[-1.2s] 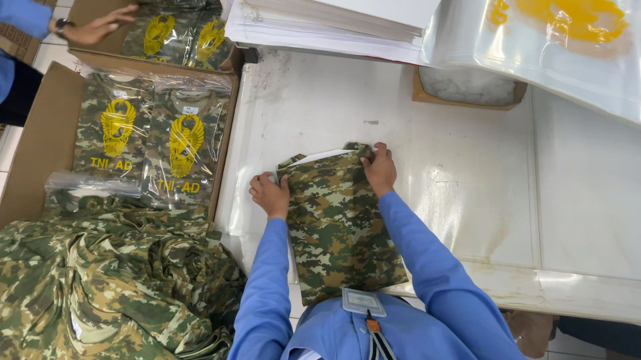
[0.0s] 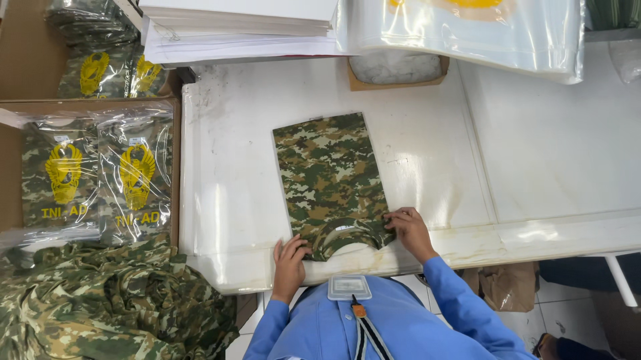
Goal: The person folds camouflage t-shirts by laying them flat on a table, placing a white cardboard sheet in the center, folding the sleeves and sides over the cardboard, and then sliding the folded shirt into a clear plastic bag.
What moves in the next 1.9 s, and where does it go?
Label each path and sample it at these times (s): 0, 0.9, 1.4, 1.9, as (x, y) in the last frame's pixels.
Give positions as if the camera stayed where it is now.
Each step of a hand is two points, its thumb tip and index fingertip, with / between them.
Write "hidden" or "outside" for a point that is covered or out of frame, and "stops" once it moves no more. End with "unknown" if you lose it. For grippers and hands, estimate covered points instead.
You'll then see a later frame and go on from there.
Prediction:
clear plastic bag with yellow logo: hidden outside outside (375, 174)
left hand: (298, 255)/(310, 253) (288, 241)/(284, 232) (284, 226)/(284, 218) (328, 213)/(314, 195)
right hand: (396, 221)/(388, 225) (397, 55)/(388, 40) (447, 11)/(447, 18) (340, 237)/(334, 221)

